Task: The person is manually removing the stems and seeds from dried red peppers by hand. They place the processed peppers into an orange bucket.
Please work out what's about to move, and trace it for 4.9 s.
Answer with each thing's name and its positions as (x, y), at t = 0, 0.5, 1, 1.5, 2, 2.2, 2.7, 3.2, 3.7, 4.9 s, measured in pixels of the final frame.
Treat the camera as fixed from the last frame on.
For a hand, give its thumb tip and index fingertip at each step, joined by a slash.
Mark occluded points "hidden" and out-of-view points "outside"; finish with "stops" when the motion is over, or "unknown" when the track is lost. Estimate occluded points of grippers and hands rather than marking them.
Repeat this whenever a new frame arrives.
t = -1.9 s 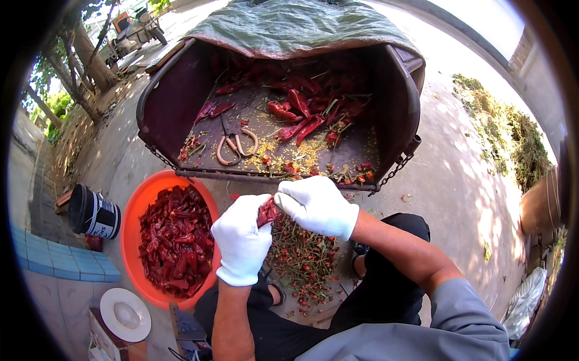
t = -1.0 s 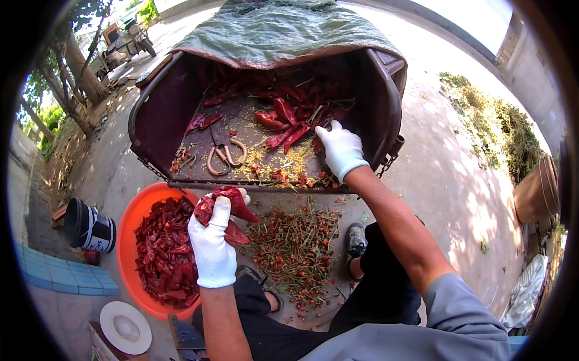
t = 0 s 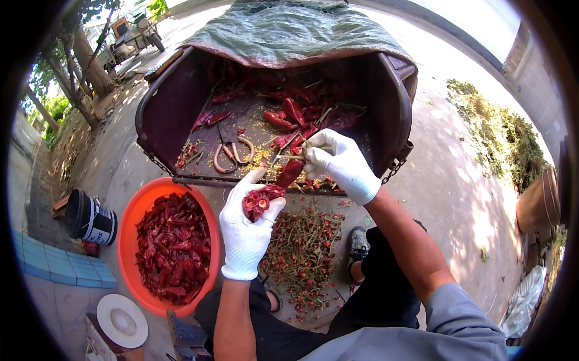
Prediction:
bunch of dried red peppers: (260, 201) (265, 204) (280, 216) (278, 219) (245, 203) (243, 201) (252, 210) (286, 231) (240, 205) hidden
dried red pepper with branched stem: (290, 171) (281, 197) (283, 206) (282, 208) (262, 191) (260, 190) (265, 201) (304, 224) (257, 195) hidden
left hand: (275, 200)/(264, 180) (286, 205)/(285, 195) (274, 214)/(278, 192) (272, 216)/(275, 194) (269, 196)/(262, 187) (259, 195)/(260, 188) (258, 201)/(269, 199) (304, 229)/(300, 217) (263, 203)/(254, 187) (323, 243)/(316, 241)
right hand: (309, 151)/(307, 149) (294, 182)/(288, 171) (286, 190)/(291, 180) (282, 191)/(290, 193) (284, 168)/(283, 183) (281, 167)/(280, 181) (279, 194)/(273, 181) (292, 169)/(285, 170) (290, 212)/(274, 188) (160, 149)/(165, 126)

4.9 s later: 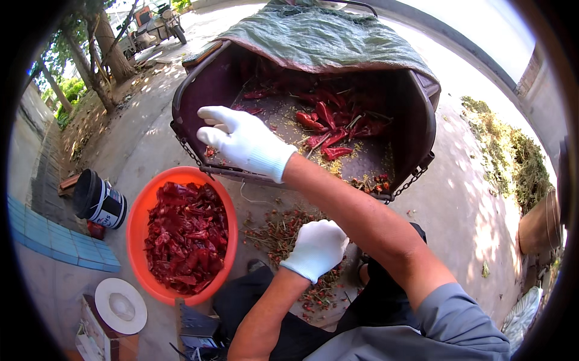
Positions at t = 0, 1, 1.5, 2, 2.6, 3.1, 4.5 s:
dried red pepper: (337, 153) (325, 161) (298, 180) (293, 186) (305, 198) (293, 213) (292, 227)
slender dried red pepper: hidden hidden hidden (334, 135) (334, 135) hidden (306, 207)
left hand: (345, 240)/(338, 238) (319, 183)/(302, 169) (311, 176)/(300, 164) (299, 189)/(291, 184) (308, 189)/(309, 188) (292, 191)/(295, 179) (293, 181)/(298, 183)
right hand: (201, 135)/(204, 114) (327, 164)/(330, 155) (314, 185)/(311, 171) (301, 189)/(298, 175) (318, 147)/(314, 145) (305, 145)/(309, 138) (327, 143)/(319, 143)

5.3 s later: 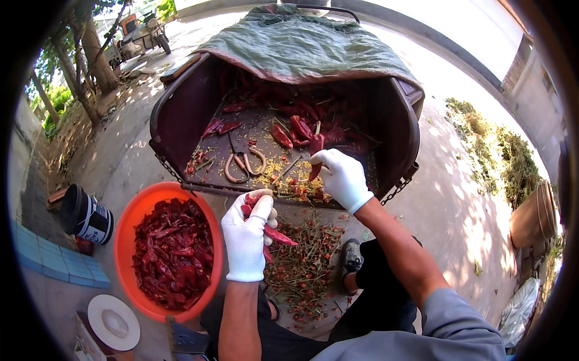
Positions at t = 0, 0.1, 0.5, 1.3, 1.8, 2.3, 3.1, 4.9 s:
slender dried red pepper: (275, 235) (276, 233) (278, 241) hidden hidden (292, 245) (284, 251) hidden
dried red pepper with pale stem: (316, 153) (304, 164) (282, 201) (275, 215) (274, 217) (277, 209) (263, 211) hidden
wrinkled dried red pepper: hidden hidden hidden (306, 129) (306, 129) (306, 129) (305, 142) (276, 206)
left hand: (266, 197)/(269, 196) (268, 194)/(268, 189) (286, 207)/(275, 195) (283, 219)/(271, 206) (296, 220)/(284, 209) (292, 209)/(289, 210) (282, 207)/(281, 204) (279, 211)/(268, 200)
right hand: (324, 167)/(316, 161) (316, 182)/(304, 176) (302, 225)/(296, 227) (287, 208)/(288, 202) (295, 212)/(287, 205) (304, 175)/(302, 174) (320, 159)/(320, 160) (287, 215)/(286, 204)

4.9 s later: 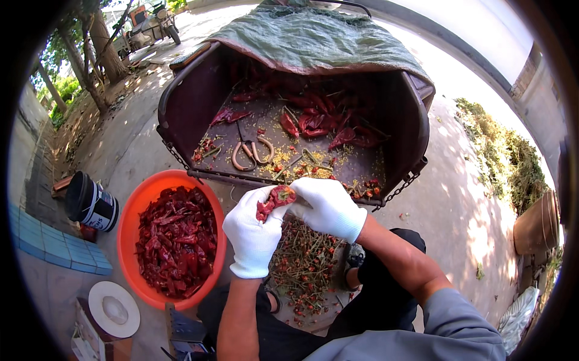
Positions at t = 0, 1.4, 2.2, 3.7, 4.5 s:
slender dried red pepper: hidden (288, 244) hidden hidden (269, 233)
wrinkled dried red pepper: (282, 195) (291, 201) (301, 208) hidden hidden
dried red pepper with orange top: hidden hidden hidden (256, 158) (292, 165)
left hand: (285, 200)/(274, 188) (297, 210)/(292, 201) (300, 218)/(297, 209) (396, 302)/(414, 273) (267, 191)/(263, 184)
right hand: (293, 205)/(292, 194) (303, 192)/(291, 178) (301, 193)/(299, 197) (256, 170)/(263, 158) (291, 171)/(288, 157)

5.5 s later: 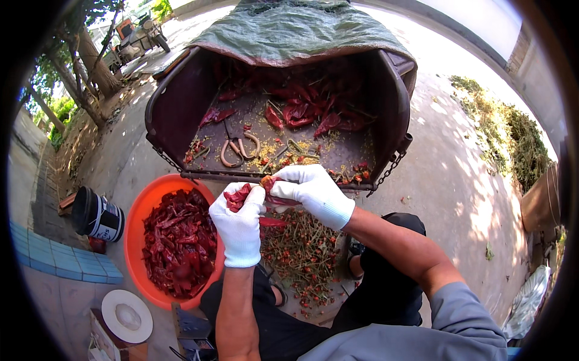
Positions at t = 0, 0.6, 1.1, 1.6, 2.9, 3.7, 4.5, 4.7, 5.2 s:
slender dried red pepper: (271, 222) (273, 225) (275, 227) (271, 229) (274, 231) (278, 226) (273, 236) (271, 239) (268, 246)
broad dried red pepper: (327, 124) (327, 124) (327, 124) (327, 124) (328, 121) (303, 129) (267, 188) (270, 199) (274, 189)
left hand: (257, 187)/(259, 191) (253, 189)/(249, 188) (265, 196)/(263, 193) (242, 188)/(247, 189) (261, 184)/(258, 178) (269, 173)/(264, 168) (273, 191)/(266, 182) (279, 201)/(274, 187) (282, 198)/(282, 190)
right hand: (273, 188)/(268, 187) (267, 182)/(269, 174) (269, 187)/(272, 189) (273, 173)/(272, 181) (326, 135)/(329, 132) (309, 146)/(314, 123) (279, 189)/(282, 180) (278, 193)/(287, 186) (279, 173)/(282, 183)

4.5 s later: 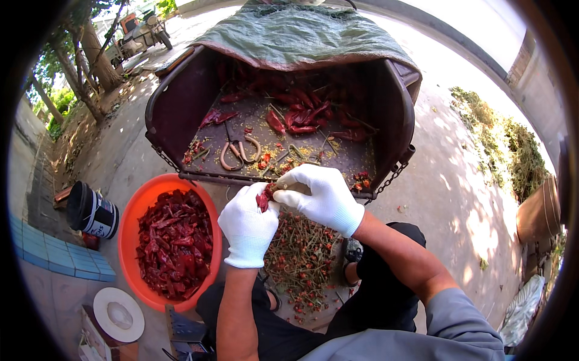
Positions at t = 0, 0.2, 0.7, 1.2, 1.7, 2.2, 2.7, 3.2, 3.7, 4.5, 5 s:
broad dried red pepper: (268, 194) (270, 205) (276, 195) (265, 208) (257, 196) hidden hidden hidden hidden hidden hidden
dried red pepper with long stem: (275, 123) (275, 123) (275, 123) (275, 123) (275, 123) (275, 123) (265, 129) (225, 190) (252, 203) (257, 193) (261, 195)
left hand: (274, 197)/(267, 187) (279, 208)/(275, 194) (283, 205)/(284, 196) (284, 207)/(275, 189) (260, 201)/(255, 195) (163, 208)/(144, 191) (241, 192)/(233, 180) (222, 181)/(222, 176) (271, 206)/(256, 188) (265, 195)/(266, 194) (275, 199)/(270, 182)
right hand: (281, 195)/(284, 187) (279, 199)/(288, 192) (281, 180)/(283, 190) (280, 199)/(279, 193) (294, 153)/(290, 163) (289, 143)/(282, 132) (285, 144)/(284, 138) (261, 227)/(253, 216) (263, 197)/(273, 192) (269, 182)/(268, 197) (275, 190)/(279, 187)

